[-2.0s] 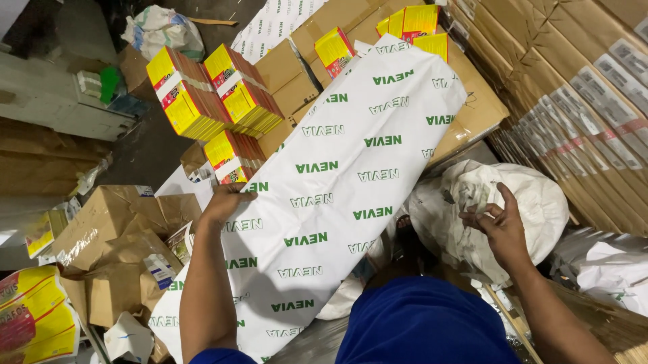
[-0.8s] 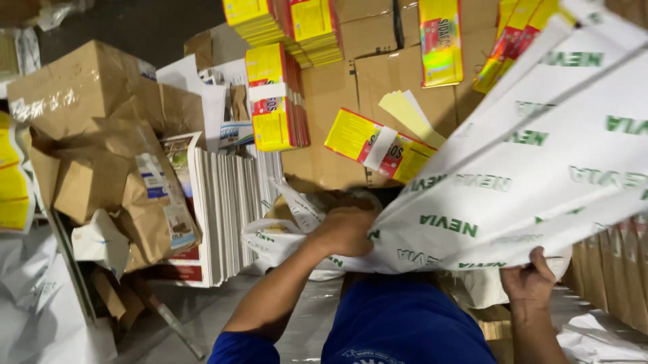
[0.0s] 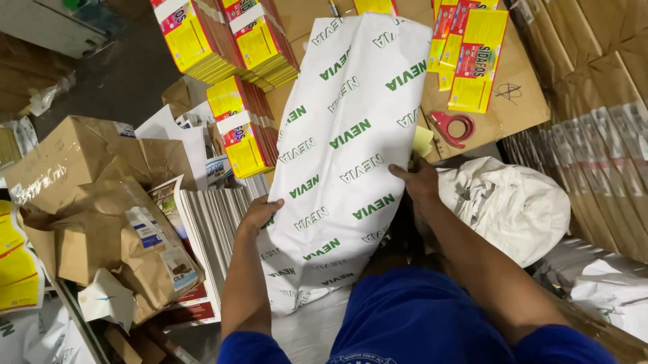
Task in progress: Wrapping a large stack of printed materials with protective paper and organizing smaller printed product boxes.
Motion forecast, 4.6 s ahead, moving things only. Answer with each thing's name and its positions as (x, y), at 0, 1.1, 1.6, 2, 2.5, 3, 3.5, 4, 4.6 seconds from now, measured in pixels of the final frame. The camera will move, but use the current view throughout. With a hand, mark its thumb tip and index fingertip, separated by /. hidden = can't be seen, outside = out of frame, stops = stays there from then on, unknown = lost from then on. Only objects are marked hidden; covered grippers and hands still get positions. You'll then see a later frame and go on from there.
white NEVIA wrapping paper sheet: (339, 162) (351, 153) (376, 142) (328, 102) (305, 97) (301, 117) (301, 142) (299, 148) (311, 149)
left hand: (284, 202)/(281, 200) (280, 152)/(273, 151) (217, 74)/(211, 57) unknown
right hand: (390, 168)/(403, 156) (399, 186)/(400, 177) (608, 174)/(553, 115) (573, 184)/(531, 146) (407, 184)/(420, 166) (388, 199)/(395, 190) (373, 230)/(376, 223) (373, 227)/(376, 223) (392, 234)/(399, 229)

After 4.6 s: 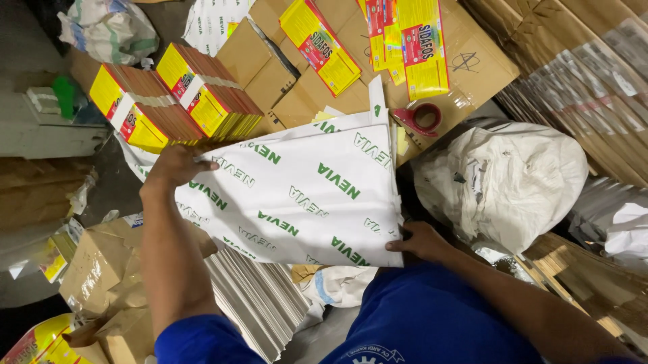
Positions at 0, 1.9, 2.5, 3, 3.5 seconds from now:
white NEVIA wrapping paper sheet: (283, 194) outside outside hidden hidden
left hand: (216, 166)/(207, 153) outside/(509, 346) unknown
right hand: (391, 247)/(400, 237) outside/(552, 343) outside outside outside

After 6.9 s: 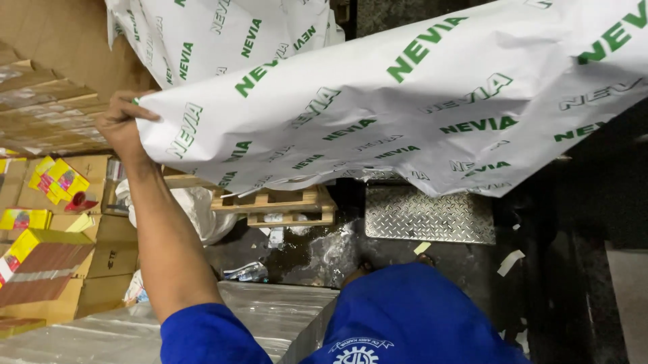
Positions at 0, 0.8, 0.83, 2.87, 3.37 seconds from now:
white NEVIA wrapping paper sheet: (405, 111) (465, 127) (461, 112) (477, 173) (498, 189)
small metal knife: hidden (572, 99) (587, 99) outside (560, 131)
left hand: (162, 111)/(155, 114) (405, 83)/(399, 70) (396, 72)/(386, 54) (343, 114)/(339, 102) (477, 164)/(485, 74)

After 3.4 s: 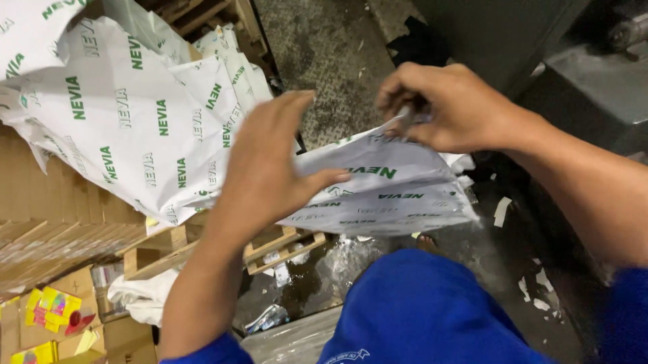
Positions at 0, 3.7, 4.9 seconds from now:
white NEVIA wrapping paper sheet: (380, 187) (419, 165) (398, 86)
left hand: (346, 175)/(311, 98) (316, 231)/(320, 225) (303, 179)/(291, 184)

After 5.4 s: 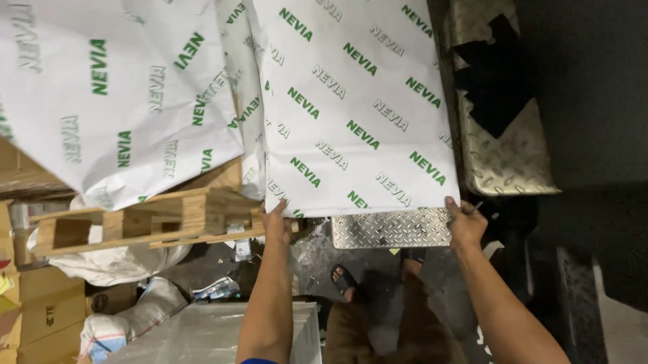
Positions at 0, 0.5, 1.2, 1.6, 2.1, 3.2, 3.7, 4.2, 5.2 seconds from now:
white NEVIA wrapping paper sheet: (354, 101) (353, 141) (350, 150) (353, 151) (354, 153) (349, 154) (372, 159) (363, 158) (354, 155)
small metal knife: (473, 209) (427, 197) (417, 213) (414, 211) (415, 208) (427, 210) hidden hidden hidden
left hand: (287, 203)/(269, 202) (359, 193)/(350, 198) (393, 191)/(392, 198) (396, 187)/(394, 193) (396, 189)/(393, 194) (392, 195)/(392, 199) (331, 188)/(330, 192) (322, 196)/(308, 206) (401, 191)/(400, 195)
right hand: (450, 202)/(455, 208) (407, 192)/(410, 192) (422, 218)/(418, 213) (415, 213)/(414, 213) (416, 206)/(415, 206) (423, 215)/(423, 214) (429, 192)/(432, 193) (428, 184)/(437, 181) (426, 169)/(430, 166)

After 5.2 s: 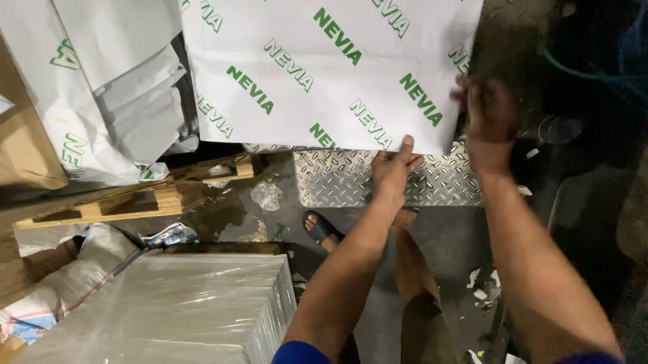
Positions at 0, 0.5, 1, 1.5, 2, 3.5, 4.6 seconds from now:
white NEVIA wrapping paper sheet: (324, 66) (329, 62) (324, 62) (327, 63) (325, 65) (305, 63) (309, 67)
small metal knife: hidden (433, 176) (433, 177) (427, 173) (436, 170) (418, 185) (431, 152)
left hand: (411, 141)/(407, 143) (409, 140)/(408, 144) (401, 139)/(402, 145) (405, 145)/(407, 152) (401, 145)/(405, 151) (386, 152)/(385, 161) (397, 148)/(397, 151)
right hand: (469, 100)/(476, 91) (436, 180)/(431, 179) (434, 187)/(430, 185) (427, 187)/(424, 184) (434, 175)/(430, 175) (424, 198)/(423, 196) (433, 156)/(433, 154)

